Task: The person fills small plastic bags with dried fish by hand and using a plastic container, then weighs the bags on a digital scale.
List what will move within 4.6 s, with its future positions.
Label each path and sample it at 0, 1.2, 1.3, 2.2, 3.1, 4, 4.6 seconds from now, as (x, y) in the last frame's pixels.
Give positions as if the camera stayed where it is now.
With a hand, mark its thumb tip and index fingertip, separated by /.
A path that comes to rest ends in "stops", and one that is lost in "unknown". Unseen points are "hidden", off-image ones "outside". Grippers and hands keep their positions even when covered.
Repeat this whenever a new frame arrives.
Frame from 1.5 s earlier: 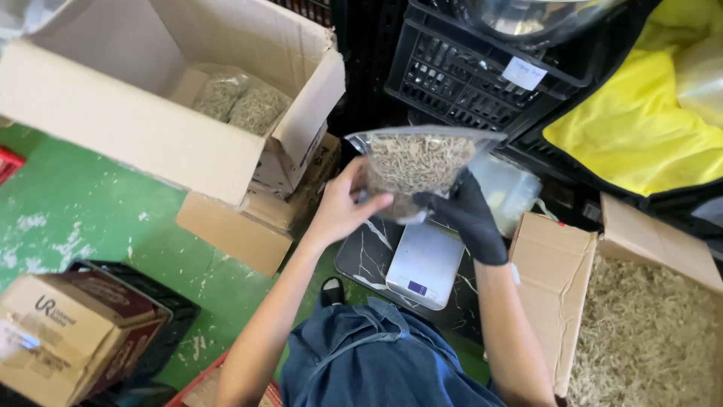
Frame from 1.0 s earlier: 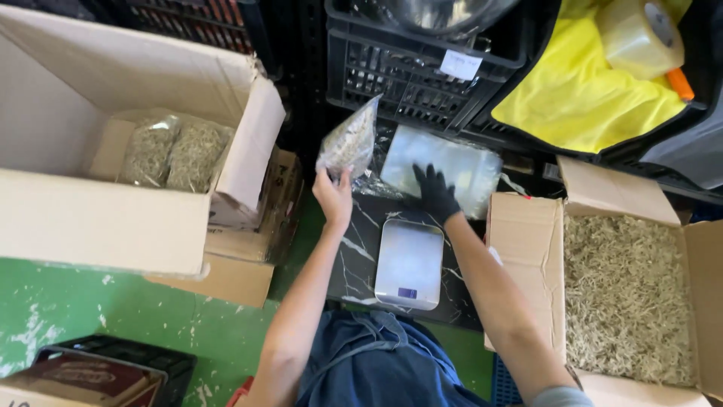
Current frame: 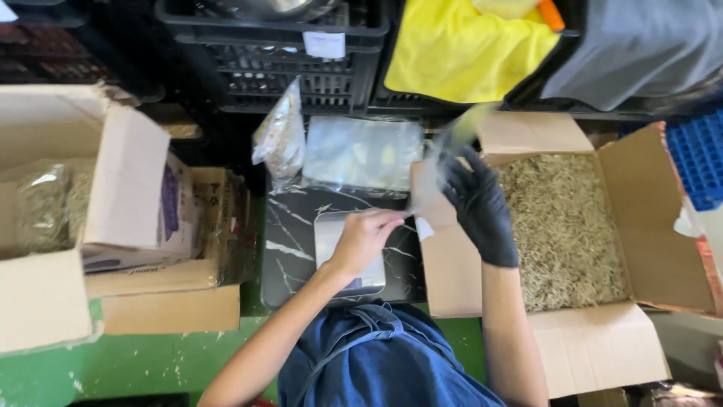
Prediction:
clear plastic zip bag: (446, 156) (470, 199) (474, 194) (468, 167) (532, 197) (527, 227) (516, 210)
left hand: (401, 219)/(407, 221) (519, 228)/(513, 243) (518, 227)/(504, 239) (485, 200)/(480, 213) (559, 274)/(546, 259) (500, 163)/(508, 152) (475, 158)/(465, 169)
right hand: (491, 167)/(467, 151) (513, 226)/(515, 205) (525, 231)/(530, 236) (511, 199)/(526, 175) (527, 151)/(515, 126) (511, 219)/(510, 187) (547, 247)/(559, 214)

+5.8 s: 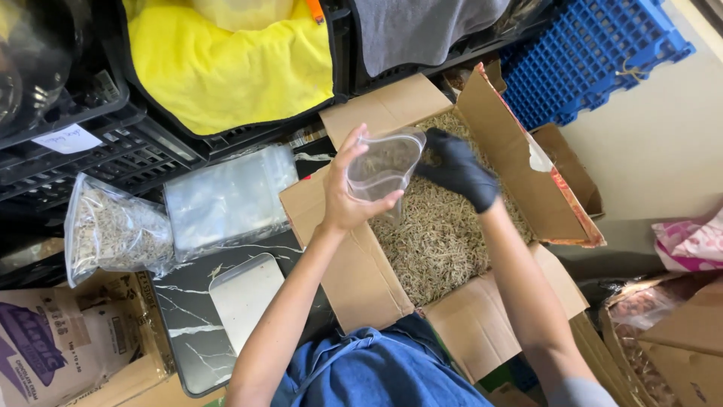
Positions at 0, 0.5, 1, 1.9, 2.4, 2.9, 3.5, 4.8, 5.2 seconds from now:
clear plastic zip bag: (382, 172) (392, 177) (384, 169) (427, 186) (418, 188) (427, 191) (435, 192) (430, 183) (436, 192)
left hand: (403, 194)/(367, 146) (420, 207)/(375, 156) (419, 199)/(365, 149) (448, 219)/(444, 169) (456, 218)/(456, 177) (459, 220)/(463, 165) (456, 226)/(465, 170) (439, 219)/(436, 155) (453, 229)/(465, 174)
right hand: (403, 171)/(408, 144) (406, 151)/(417, 132) (426, 177)/(427, 159) (475, 188)/(497, 128) (461, 192)/(463, 164) (465, 173)/(459, 131) (481, 204)/(488, 165) (454, 213)/(465, 182) (476, 217)/(465, 161)

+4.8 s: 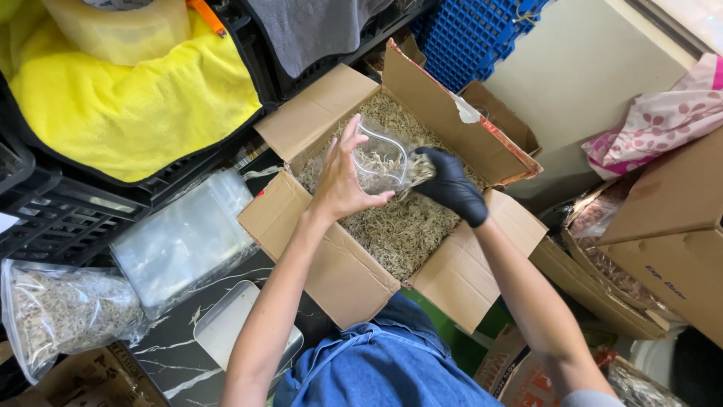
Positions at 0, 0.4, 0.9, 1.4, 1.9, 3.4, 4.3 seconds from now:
clear plastic zip bag: (373, 164) (381, 170) (375, 174) (375, 172) (385, 167) (380, 165) (359, 158)
left hand: (391, 195)/(369, 136) (408, 200)/(401, 145) (408, 197)/(398, 145) (407, 196)/(395, 150) (407, 194)/(390, 142) (410, 189)/(387, 118) (386, 189)/(343, 117)
right hand: (404, 186)/(405, 154) (424, 183)/(398, 134) (406, 160)/(397, 148) (393, 159)/(396, 158) (423, 167)/(408, 150) (400, 150)/(393, 146) (409, 215)/(399, 197)

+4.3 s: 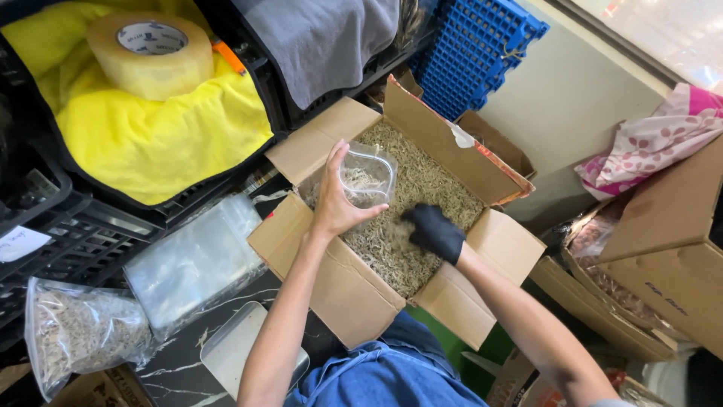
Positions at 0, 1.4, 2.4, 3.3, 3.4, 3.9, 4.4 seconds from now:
clear plastic zip bag: (361, 181) (382, 184) (382, 195) (363, 180) stops
left hand: (387, 210)/(347, 144) (414, 216)/(389, 166) (404, 220)/(373, 153) (388, 200)/(344, 153) (393, 200)/(355, 150) (383, 206)/(335, 148) (387, 207)/(341, 149)
right hand: (410, 237)/(400, 220) (414, 150)/(412, 146) (381, 189)/(371, 189) (398, 154)/(385, 141) (388, 169)/(375, 150) (403, 159)/(391, 150) (365, 134)/(355, 137)

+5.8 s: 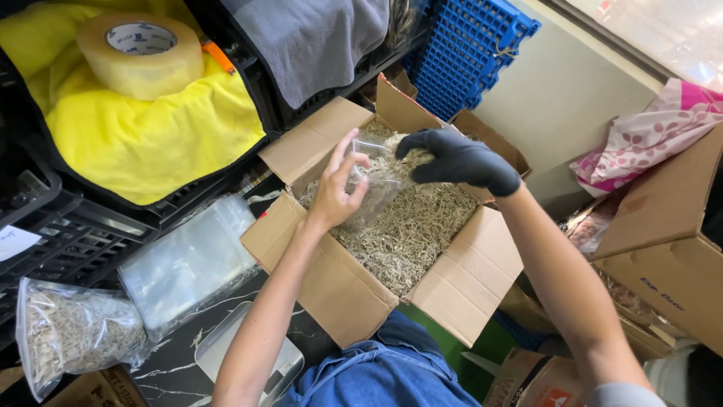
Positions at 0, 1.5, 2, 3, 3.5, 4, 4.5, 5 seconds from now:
clear plastic zip bag: (371, 183) (375, 194) (365, 186) (321, 163) (118, 350) (185, 393) outside (191, 380)
left hand: (366, 178)/(368, 168) (376, 187)/(375, 186) (365, 181)/(363, 179) (293, 141)/(293, 144) (121, 349)/(120, 355) (222, 376)/(204, 380) outside (221, 396)/(199, 393)
right hand: (413, 178)/(393, 157) (384, 181)/(374, 177) (373, 166)/(366, 168) (335, 108)/(323, 81) (135, 348)/(138, 335) (212, 387)/(189, 387) (173, 400)/(160, 405) (223, 281)/(214, 275)

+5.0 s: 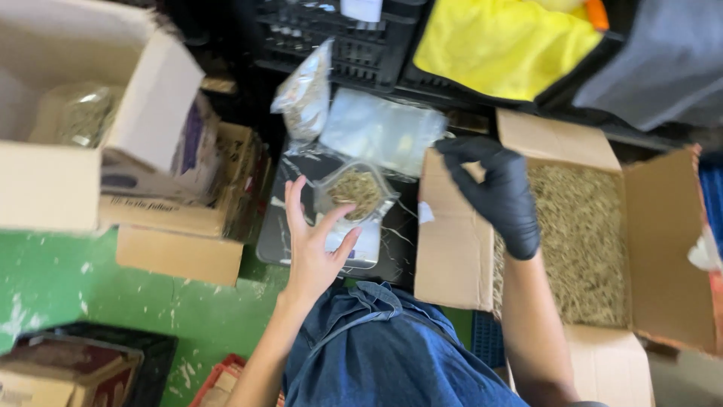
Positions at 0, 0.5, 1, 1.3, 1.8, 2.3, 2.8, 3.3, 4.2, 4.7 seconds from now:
clear plastic zip bag: (354, 194) (527, 148) (541, 149) (536, 146) (570, 148) (558, 140) (557, 131) (547, 121) (540, 118) (527, 124)
left hand: (354, 223)/(351, 206) (501, 160)/(492, 166) (523, 149)/(514, 157) (520, 151)/(511, 158) (552, 151)/(542, 157) (542, 143)/(529, 148) (540, 131)/(531, 138) (536, 119)/(523, 126) (531, 117)/(519, 123) (516, 124)/(504, 129)
right hand: (439, 160)/(441, 150) (480, 207)/(496, 170) (524, 226)/(504, 216) (503, 217)/(496, 193) (618, 214)/(596, 204) (539, 236)/(532, 210) (601, 219)/(583, 198) (578, 227)/(574, 213) (607, 230)/(592, 226) (466, 228)/(476, 170)

